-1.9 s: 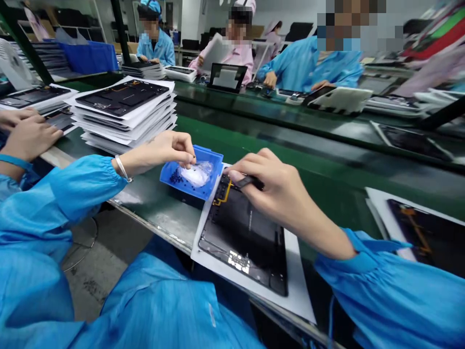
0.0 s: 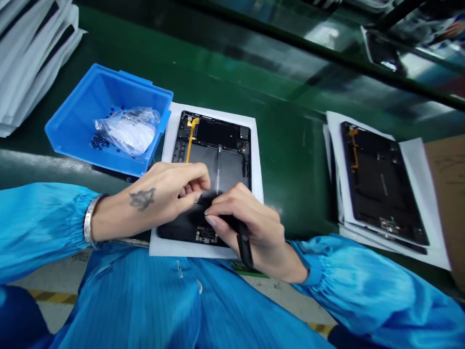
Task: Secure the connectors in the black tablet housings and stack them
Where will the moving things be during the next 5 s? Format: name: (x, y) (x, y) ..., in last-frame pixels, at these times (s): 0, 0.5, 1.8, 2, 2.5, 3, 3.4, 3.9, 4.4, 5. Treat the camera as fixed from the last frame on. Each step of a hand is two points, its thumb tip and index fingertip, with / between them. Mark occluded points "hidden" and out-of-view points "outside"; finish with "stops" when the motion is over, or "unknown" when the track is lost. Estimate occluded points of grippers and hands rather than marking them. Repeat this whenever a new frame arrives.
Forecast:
black tweezers: (243, 244) (229, 224) (233, 216) (234, 217) (231, 214) (217, 221) (214, 230) (200, 222) (197, 225) (200, 222)
left hand: (198, 190)/(204, 194) (200, 195)/(203, 194) (202, 198)/(211, 195) (200, 204)/(211, 204) (202, 196)/(210, 189) (202, 202)/(212, 194) (140, 187)/(146, 171) unknown
right hand: (210, 214)/(208, 220) (205, 206)/(208, 214) (208, 203)/(212, 212) (208, 203)/(213, 212) (206, 201)/(211, 211) (208, 204)/(204, 214) (204, 212)/(203, 223) (212, 211)/(203, 222) (209, 218)/(199, 224) (204, 213)/(197, 224)

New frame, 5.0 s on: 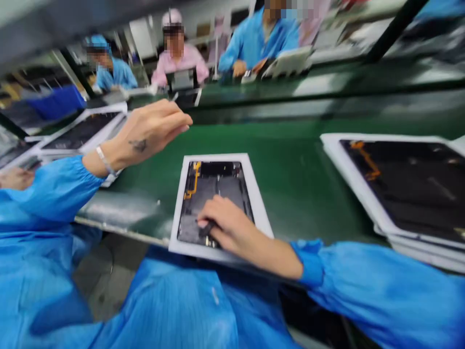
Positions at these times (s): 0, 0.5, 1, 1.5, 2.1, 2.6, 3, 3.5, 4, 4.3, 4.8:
black tweezers: (206, 229) (205, 232) (205, 238) (205, 245) (203, 245) (198, 265) (194, 266) (193, 265) (211, 252) (206, 227) hidden
left hand: (185, 121)/(186, 120) (178, 229)/(181, 222) (186, 235)/(189, 233) (185, 234)/(186, 229) (185, 233)/(186, 233) (178, 232)/(178, 230) (175, 229)/(179, 231) (167, 237)/(179, 226) (169, 241)/(179, 236) (180, 246)/(189, 212) (180, 239)/(191, 213)
right hand: (209, 223)/(203, 229) (194, 228)/(189, 236) (197, 232)/(195, 240) (200, 231)/(193, 238) (196, 232)/(193, 239) (198, 236)/(188, 238) (196, 234)/(187, 238) (195, 236)/(185, 237) (196, 235)/(183, 227) (195, 232)/(183, 209) (201, 238)/(184, 223)

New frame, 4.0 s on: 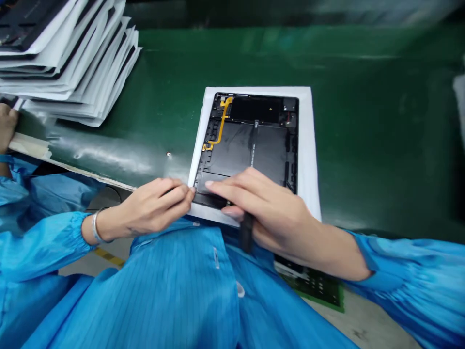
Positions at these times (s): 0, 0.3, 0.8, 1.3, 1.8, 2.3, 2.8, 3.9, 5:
black tweezers: (247, 231) (247, 202) hidden hidden hidden hidden hidden (325, 230) (262, 218)
left hand: (181, 203)/(194, 197) (193, 206)/(208, 169) (196, 201)/(210, 170) (197, 203)/(211, 169) (199, 201)/(212, 170) (199, 201)/(214, 171) (202, 201)/(214, 173) (173, 189)/(198, 184) (197, 201)/(214, 192)
right hand: (225, 206)/(203, 192) (222, 202)/(206, 168) (224, 203)/(202, 183) (227, 200)/(202, 194) (222, 200)/(203, 193) (220, 199)/(203, 193) (208, 203)/(205, 199) (276, 204)/(234, 183) (233, 203)/(218, 194)

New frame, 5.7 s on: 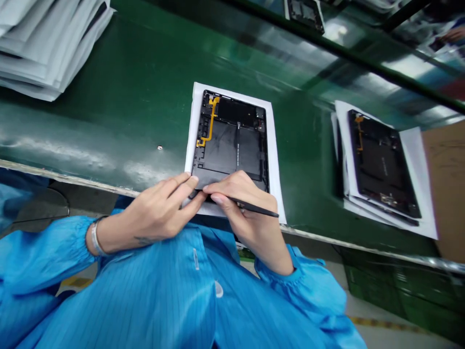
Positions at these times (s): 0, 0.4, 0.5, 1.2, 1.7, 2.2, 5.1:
black tweezers: (240, 204) (277, 211) (277, 210) (270, 245) (248, 165) (315, 221) (257, 257)
black tablet housing on white sheet: (231, 145) (231, 145) (231, 145) (231, 145) (231, 145) (226, 150) (124, 66)
left hand: (191, 203)/(201, 194) (182, 196)/(196, 194) (186, 193)/(198, 192) (205, 199)/(213, 192) (185, 146)/(187, 105) (229, 132)/(208, 136) unknown
right hand: (210, 195)/(202, 198) (240, 198)/(229, 200) (244, 200)/(231, 201) (233, 219)/(221, 211) (242, 164)/(222, 179) (279, 214)/(262, 215) (273, 234)/(240, 219)

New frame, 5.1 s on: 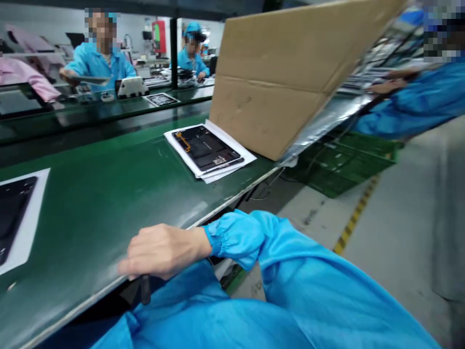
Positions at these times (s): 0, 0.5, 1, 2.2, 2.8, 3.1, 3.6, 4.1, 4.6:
black tweezers: (145, 288) (184, 207) (205, 163) (126, 258) (110, 267) (106, 282) (85, 301) (89, 296) (88, 302)
black tablet housing on white sheet: (207, 147) (202, 146) (203, 145) (114, 213) stops
right hand: (134, 260)/(121, 267) (211, 170)/(205, 168) (206, 162)/(202, 166) (98, 281)/(89, 272) (101, 271)/(80, 271) (94, 280)/(74, 274) (80, 273)/(76, 288) (87, 267)/(74, 285) (81, 276)/(68, 282)

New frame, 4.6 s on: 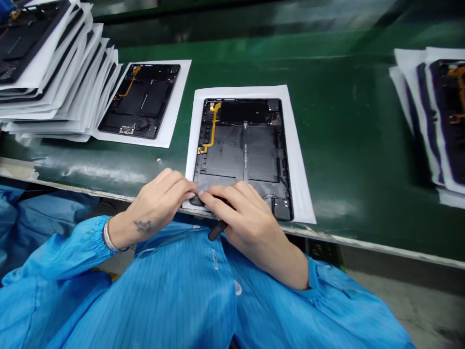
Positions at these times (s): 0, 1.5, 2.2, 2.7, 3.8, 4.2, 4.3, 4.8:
left hand: (191, 193)/(194, 193) (196, 205)/(206, 172) (197, 205)/(207, 176) stops
right hand: (215, 202)/(199, 196) (220, 201)/(200, 187) (215, 203)/(199, 197) (222, 201)/(198, 195) (221, 202)/(196, 192) (215, 204)/(195, 194) (210, 207)/(196, 198) (203, 206)/(201, 200)

